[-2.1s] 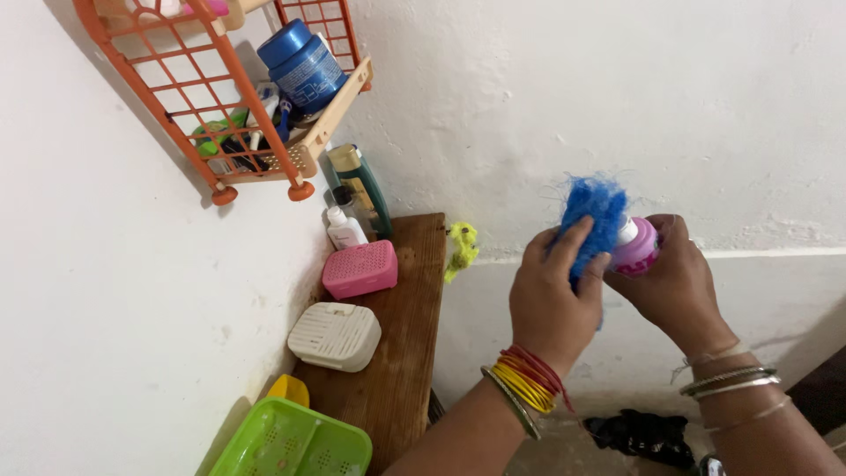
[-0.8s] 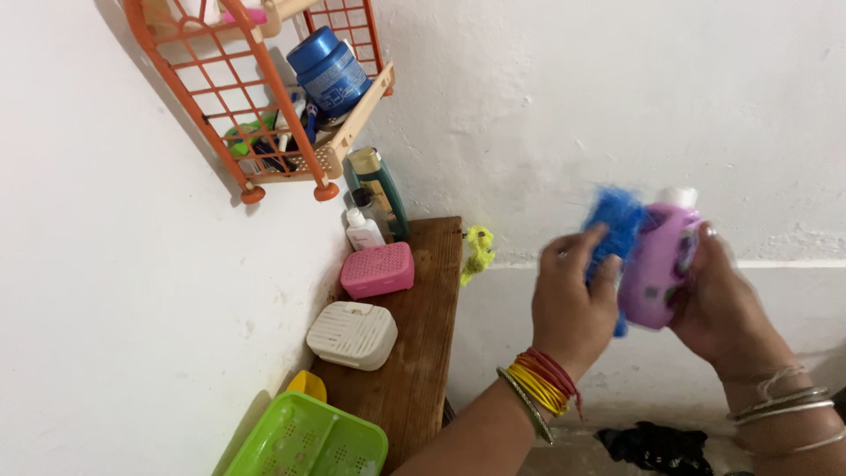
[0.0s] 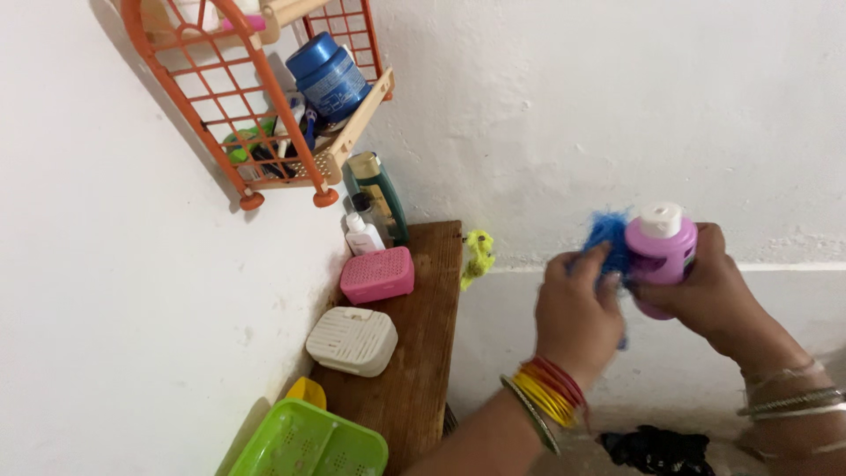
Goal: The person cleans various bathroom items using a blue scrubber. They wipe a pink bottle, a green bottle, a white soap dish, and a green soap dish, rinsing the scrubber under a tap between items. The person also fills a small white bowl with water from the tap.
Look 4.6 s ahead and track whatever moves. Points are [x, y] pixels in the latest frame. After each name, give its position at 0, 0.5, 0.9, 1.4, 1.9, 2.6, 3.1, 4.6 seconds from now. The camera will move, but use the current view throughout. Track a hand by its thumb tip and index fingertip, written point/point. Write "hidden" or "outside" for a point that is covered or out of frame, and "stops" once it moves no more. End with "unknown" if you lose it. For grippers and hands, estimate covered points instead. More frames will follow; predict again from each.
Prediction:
blue mesh scrubber: [608, 249] [602, 232] [600, 228] [659, 218] [743, 281] [731, 266] [621, 221] [630, 228]
pink bottle with white cap: [660, 259] [655, 262] [644, 259] [686, 241] [642, 232] [624, 245] [648, 312] [681, 249]
left hand: [615, 278]/[604, 247] [610, 261]/[599, 233] [602, 261]/[590, 229] [644, 273]/[635, 224] [689, 319]/[695, 267] [696, 316]/[692, 265] [624, 261]/[599, 221] [668, 323]/[595, 226]
right hand: [632, 282]/[674, 239] [623, 303]/[647, 246] [615, 293]/[638, 244] [717, 224]/[671, 231] [697, 258]/[665, 232] [673, 271]/[639, 274] [662, 244]/[632, 258] [675, 231]/[650, 241]

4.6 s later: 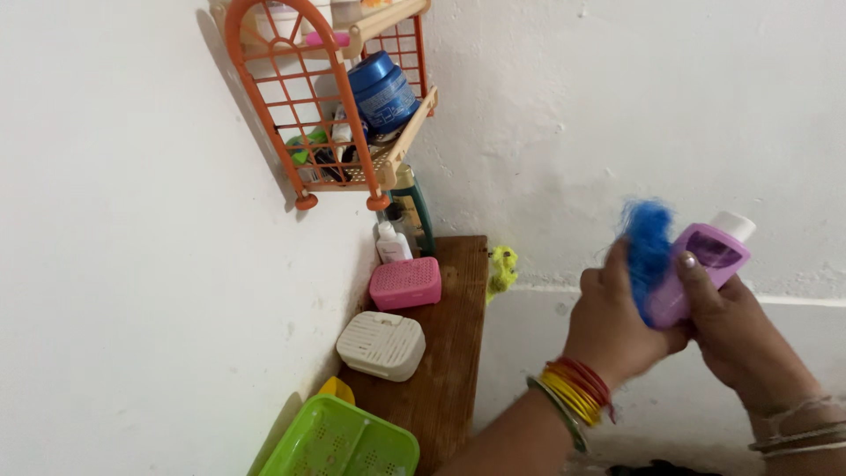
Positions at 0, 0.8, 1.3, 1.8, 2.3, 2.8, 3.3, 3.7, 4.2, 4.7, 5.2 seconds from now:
blue mesh scrubber: [646, 249] [607, 298] [554, 285] [463, 257] [463, 260] [463, 262] [459, 270] [450, 275] [463, 268] [471, 240] [624, 215]
pink bottle with white cap: [695, 271] [700, 270] [611, 195] [482, 183] [464, 208] [461, 204] [466, 212] stops
dark green bottle with gold cap: [412, 212] [412, 212] [412, 212] [412, 212] [412, 212] [412, 212] [412, 212] [413, 226] [434, 163] [517, 245] [642, 324]
left hand: [683, 341]/[613, 246] [623, 263]/[636, 283] [569, 310]/[520, 278] [486, 281]/[481, 252] [492, 282]/[489, 270] [490, 292]/[483, 266] [499, 296]/[485, 275] [504, 296]/[482, 278] [493, 296]/[483, 274] [494, 271]/[474, 228] [641, 252]/[624, 199]
right hand: [691, 253]/[665, 263] [666, 281]/[664, 273] [604, 199]/[609, 192] [480, 200]/[502, 169] [465, 234]/[489, 209] [459, 240]/[484, 212] [419, 206]/[428, 189] [410, 212]/[424, 205] [459, 174]/[474, 164] [509, 215]/[513, 231] [665, 292]/[632, 288]

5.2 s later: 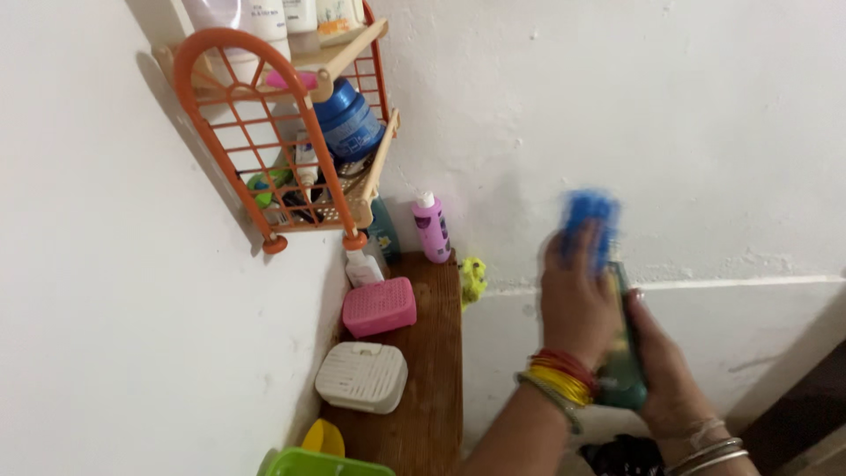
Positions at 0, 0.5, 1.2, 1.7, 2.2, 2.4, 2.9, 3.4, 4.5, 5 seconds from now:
blue mesh scrubber: [588, 229] [839, 301] outside [751, 222] [697, 300] [652, 246] [662, 245] [682, 278] [517, 255] [586, 255]
dark green bottle with gold cap: [619, 337] [721, 283] [718, 264] [718, 359] [663, 307] [657, 384] [636, 332] [602, 285] [578, 340] [604, 334]
left hand: [607, 264]/[587, 214] [768, 329]/[837, 286] outside [726, 297]/[744, 218] [685, 331]/[680, 275] [673, 287]/[661, 231] [676, 295]/[663, 240] [688, 323]/[674, 266] [534, 241]/[499, 234] [591, 266]/[552, 258]
right hand: [629, 297]/[597, 293] [721, 282]/[672, 273] [742, 282]/[708, 264] [716, 294]/[663, 295] [684, 312]/[648, 311] [667, 311]/[616, 331] [637, 283]/[599, 290] [660, 281]/[631, 259] [552, 348]/[549, 307] [579, 342]/[578, 303]

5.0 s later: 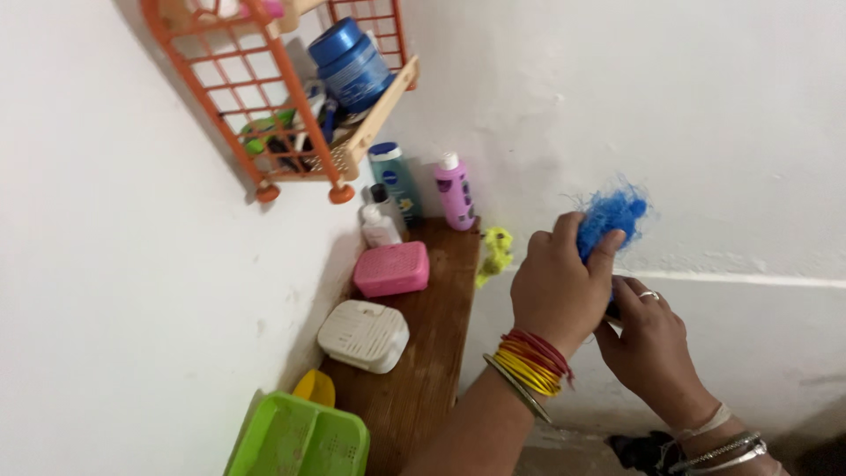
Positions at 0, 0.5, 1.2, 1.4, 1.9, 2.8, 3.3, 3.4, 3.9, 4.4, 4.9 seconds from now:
blue mesh scrubber: [609, 222] outside hidden hidden hidden hidden hidden hidden hidden hidden hidden
dark green bottle with gold cap: [612, 309] outside hidden hidden hidden hidden hidden hidden hidden hidden hidden
left hand: [611, 234]/[572, 224] outside/[820, 282] unknown
right hand: [594, 318]/[599, 277] outside unknown

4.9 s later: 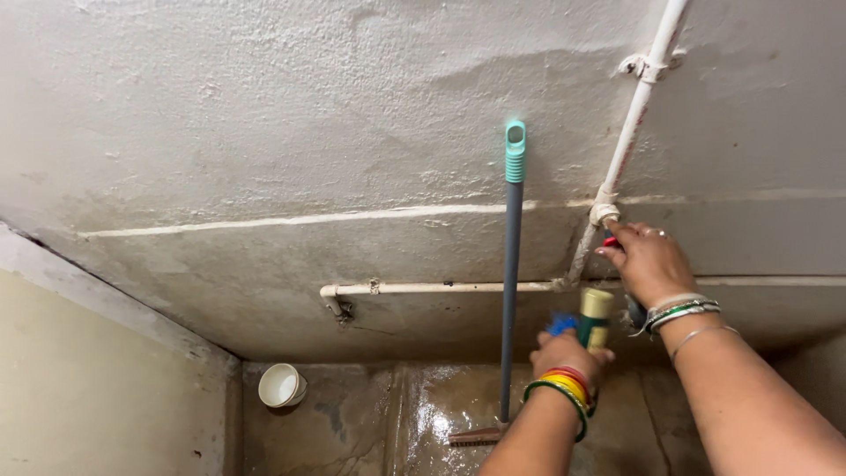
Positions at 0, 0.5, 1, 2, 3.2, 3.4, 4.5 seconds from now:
blue mesh scrubber: [563, 327] [544, 304] [808, 250] hidden hidden hidden hidden
dark green bottle with gold cap: [592, 337] [591, 318] [676, 343] hidden hidden hidden hidden
red tap handle: [612, 242] [638, 240] [638, 240] hidden hidden hidden hidden
left hand: [611, 353]/[571, 334] [535, 267]/[541, 269] [816, 359]/outside unknown
right hand: [602, 249]/[610, 224] [584, 341]/[575, 323] [792, 313]/[660, 276] unknown

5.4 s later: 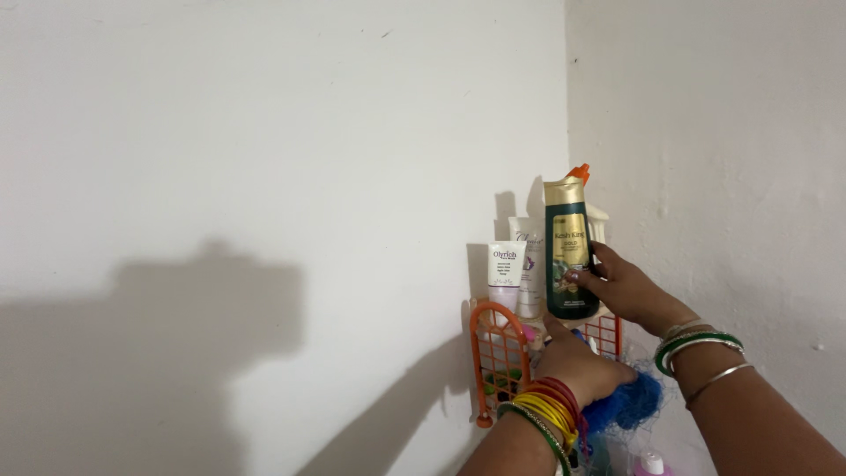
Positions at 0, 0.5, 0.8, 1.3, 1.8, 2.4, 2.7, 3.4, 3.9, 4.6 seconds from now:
blue mesh scrubber: [624, 402] [611, 402] [598, 408] [596, 406] [602, 406] [609, 407] [609, 408] [604, 409] [599, 407] [595, 404]
dark green bottle with gold cap: [570, 249] [550, 255] [568, 251] [561, 262] [566, 261] [577, 262] [565, 262] [566, 266] [570, 262] [559, 247]
left hand: [632, 378]/[535, 316] [623, 379]/[528, 316] [612, 388]/[530, 321] [607, 386]/[523, 318] [615, 381]/[528, 317] [620, 385]/[532, 317] [623, 385]/[533, 320] [619, 386]/[533, 323] [617, 385]/[529, 319] [609, 382]/[524, 314]
right hand: [571, 273]/[580, 251] [558, 281]/[569, 251] [575, 280]/[594, 255] [562, 289]/[573, 273] [574, 288]/[583, 267] [575, 283]/[585, 276] [575, 283]/[588, 260] [575, 284]/[589, 246] [555, 296]/[602, 235] [541, 294]/[608, 227]

